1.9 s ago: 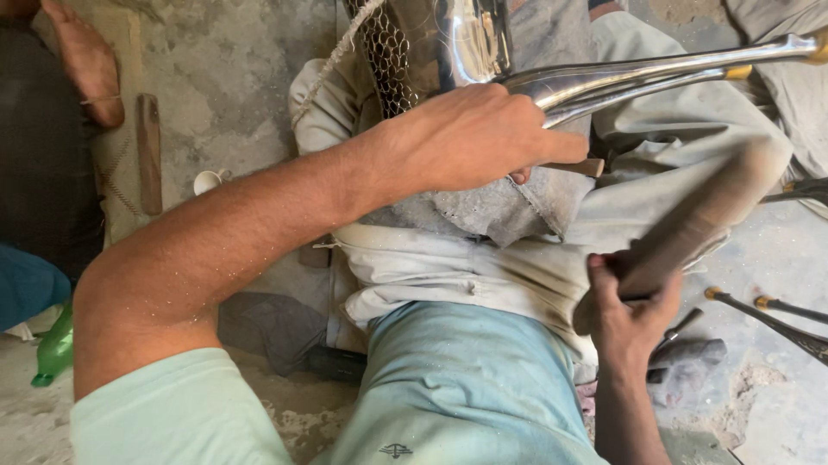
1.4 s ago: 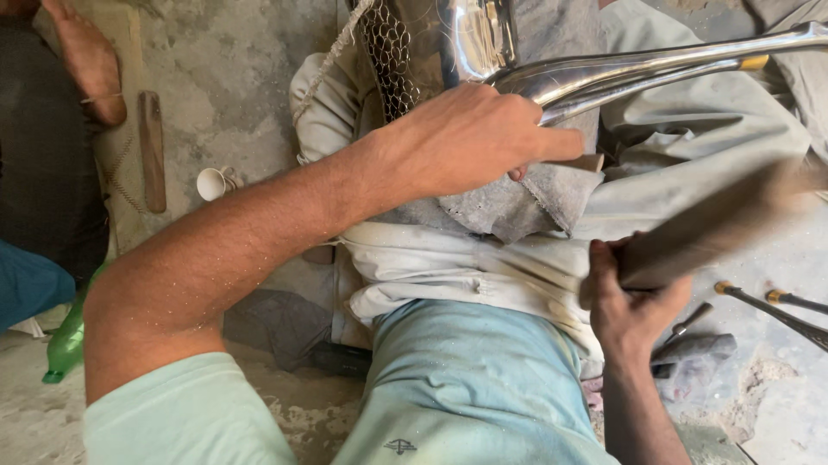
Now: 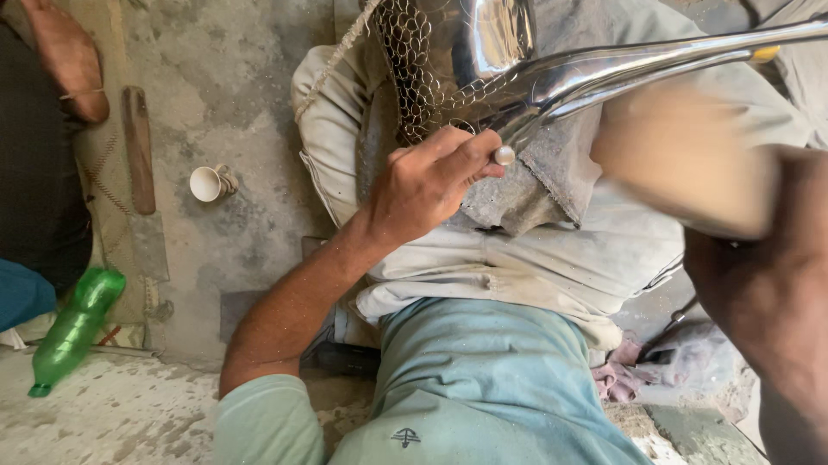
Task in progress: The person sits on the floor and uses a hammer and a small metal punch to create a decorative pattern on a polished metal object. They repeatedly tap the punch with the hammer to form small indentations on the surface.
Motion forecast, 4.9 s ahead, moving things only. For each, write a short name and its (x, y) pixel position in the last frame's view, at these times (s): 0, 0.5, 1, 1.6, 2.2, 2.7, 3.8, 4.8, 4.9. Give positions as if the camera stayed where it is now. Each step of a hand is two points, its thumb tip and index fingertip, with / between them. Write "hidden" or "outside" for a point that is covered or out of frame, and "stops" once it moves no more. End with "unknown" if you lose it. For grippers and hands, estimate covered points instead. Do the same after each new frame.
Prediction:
wooden bar mallet: (731, 181) (742, 218) (731, 261) (790, 196) (589, 233) (617, 218) (770, 220) (745, 180) (656, 129)
small punch with wooden handle: (492, 152) (462, 129) (557, 170) (513, 161) hidden hidden (528, 174) (440, 144) (449, 153)
left hand: (496, 171)/(502, 142) (487, 150)/(475, 117) (518, 156)/(572, 151) (494, 164)/(517, 148) (466, 185)/(445, 174) (455, 193)/(425, 169) (485, 167)/(512, 159) (463, 162)/(442, 137) (465, 166)/(450, 144)
right hand: (725, 210)/(737, 165) (661, 245)/(711, 233) (638, 246)/(676, 238) (685, 209)/(714, 189) (654, 241)/(617, 181) (663, 255)/(660, 125) (665, 218)/(739, 198) (692, 173)/(695, 135) (682, 156)/(672, 116)

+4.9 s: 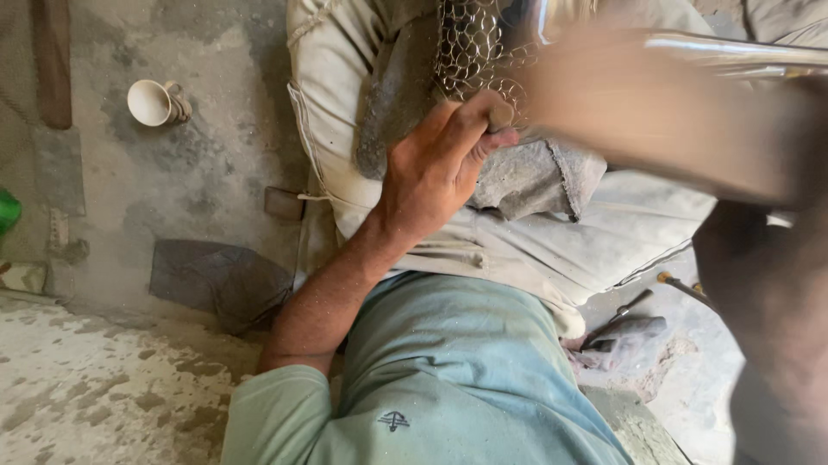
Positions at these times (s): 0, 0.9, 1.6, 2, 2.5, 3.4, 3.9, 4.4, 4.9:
wooden bar mallet: (737, 136) (655, 218) (770, 228) (650, 212) (793, 207) (677, 231) (683, 231) outside (817, 207)
small punch with wooden handle: (497, 120) hidden (577, 162) (551, 127) (545, 130) (392, 148) (559, 136) (570, 142) (594, 141)
left hand: (509, 137)/(502, 111) (497, 150)/(483, 147) (535, 145)/(582, 138) (526, 133)/(558, 117) (502, 132)/(551, 110) (422, 153)/(398, 124) (585, 135)/(561, 113) (596, 151)/(569, 145) (599, 141)/(640, 103)
right hand: (748, 168)/(770, 126) (661, 226)/(702, 153) (670, 211)/(728, 198) (637, 242)/(679, 224) (715, 207)/(773, 189) (628, 230)/(635, 228) (636, 239)/(665, 237) (826, 230)/outside outside

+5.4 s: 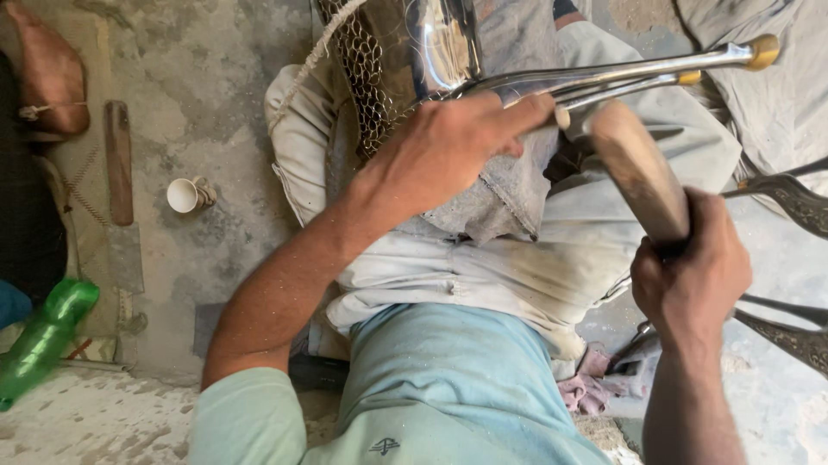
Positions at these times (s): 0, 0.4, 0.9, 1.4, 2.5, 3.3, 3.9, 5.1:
wooden bar mallet: (651, 191) (725, 235) (652, 171) (645, 206) (707, 124) (482, 134) (500, 49) (606, 230)
small punch with wooden handle: (541, 120) (541, 144) (488, 134) (420, 164) (509, 121) (459, 109) (421, 100) (276, 212)
left hand: (512, 137)/(546, 107) (511, 150)/(550, 123) (485, 152)/(497, 117) (452, 167)/(409, 150) (478, 134)/(509, 104) (435, 175)/(424, 153) (447, 125)/(421, 74) (287, 205)/(274, 204)
right hand: (658, 240)/(682, 206) (640, 252)/(705, 223) (705, 193)/(712, 163) (627, 196)/(666, 120) (654, 164)/(690, 108) (509, 162)/(507, 96) (448, 107)/(424, 55) (569, 238)/(593, 231)

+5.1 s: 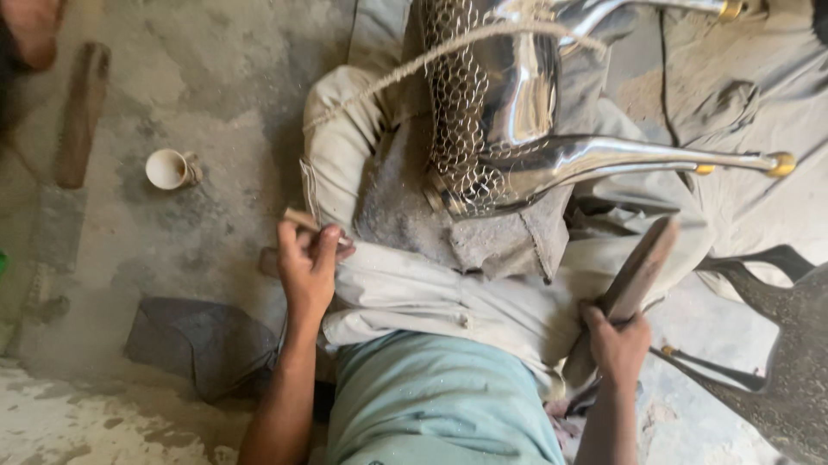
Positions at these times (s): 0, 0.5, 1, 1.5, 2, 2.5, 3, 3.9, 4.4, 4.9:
wooden bar mallet: (621, 300) (635, 291) (636, 298) (632, 304) (637, 303) (741, 278) (767, 310) (694, 286) (706, 254) (720, 295)
small punch with wooden handle: (318, 227) (310, 204) (322, 223) (327, 219) (469, 210) (512, 224) (548, 225) (614, 225) (598, 216) (562, 229)
left hand: (333, 223)/(316, 218) (321, 196)/(319, 200) (326, 199)/(325, 205) (349, 214)/(342, 197) (487, 222)/(471, 192) (533, 221)/(520, 208) (526, 232)/(545, 221) (593, 236)/(633, 221) (577, 224)/(619, 207) (554, 232)/(586, 218)
right hand: (588, 301)/(607, 298) (600, 286)/(609, 293) (607, 291)/(615, 295) (606, 293)/(615, 297) (611, 296)/(623, 293) (733, 298)/(782, 247) (743, 310)/(751, 255) (663, 314)/(712, 285) (702, 279)/(742, 249) (708, 311)/(751, 275)

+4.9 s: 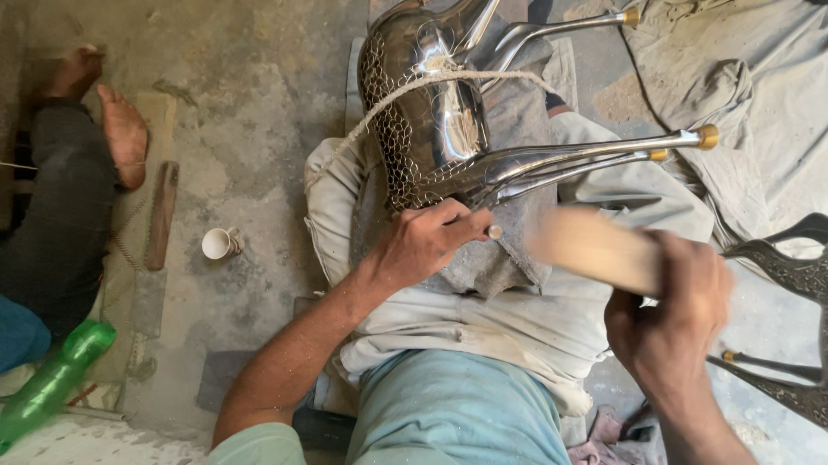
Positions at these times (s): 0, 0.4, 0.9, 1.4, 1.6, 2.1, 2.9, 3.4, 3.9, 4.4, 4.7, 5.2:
wooden bar mallet: (634, 261) (712, 235) (594, 220) (556, 261) (550, 261) (594, 242) (593, 240) (611, 224) (677, 218) (671, 256) (641, 297) (614, 266)
small punch with wooden handle: (480, 227) (494, 209) (448, 223) (430, 236) (427, 236) (436, 228) (443, 221) (447, 217) (501, 204) (492, 191) (539, 219) (538, 212)
left hand: (479, 232)/(493, 213) (481, 220)/(503, 200) (465, 233)/(471, 207) (455, 230)/(432, 221) (457, 235)/(430, 225) (458, 233)/(457, 223) (456, 221)/(433, 211) (470, 219)/(469, 212) (477, 206)/(514, 192) (498, 213)/(503, 174) (508, 212)/(549, 209) (513, 208)/(541, 205)
right hand: (635, 280)/(648, 235) (624, 277)/(670, 234) (639, 232)/(617, 208) (559, 246)/(554, 207) (561, 233)/(546, 196) (630, 238)/(608, 208) (627, 230)/(611, 189) (644, 228)/(620, 180) (656, 254)/(686, 209) (648, 290)/(683, 252) (609, 324)/(645, 288) (629, 308)/(644, 261)

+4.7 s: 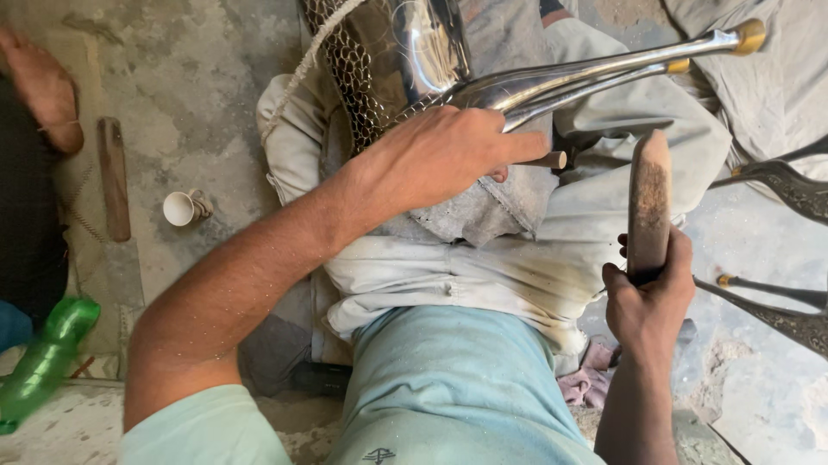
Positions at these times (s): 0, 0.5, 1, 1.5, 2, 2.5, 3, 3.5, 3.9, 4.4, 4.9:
wooden bar mallet: (647, 235) (619, 205) (623, 209) (680, 196) (639, 222) (639, 229) (659, 208) (669, 162) (688, 186) (618, 231) (688, 203)
small punch with wooden handle: (533, 159) (532, 151) (512, 150) (492, 148) (537, 162) (525, 146) (527, 161) (471, 142) (508, 144) (513, 180) (469, 123)
left hand: (496, 153)/(545, 145) (502, 148)/(535, 141) (453, 180)/(460, 164) (479, 167)/(498, 134) (501, 154)/(526, 149) (491, 141)/(526, 131) (488, 147)/(517, 141) (464, 162)/(474, 129) (467, 144)/(503, 126) (480, 167)/(504, 165) (454, 146)/(463, 114)
right hand: (610, 266)/(651, 226) (633, 250)/(655, 198) (668, 218)/(667, 170) (666, 224)/(711, 197) (581, 261)/(637, 218) (589, 266)/(632, 236) (594, 240)/(655, 204) (664, 209)/(665, 167) (613, 230)/(682, 178) (579, 245)/(656, 220) (639, 209)/(695, 167)

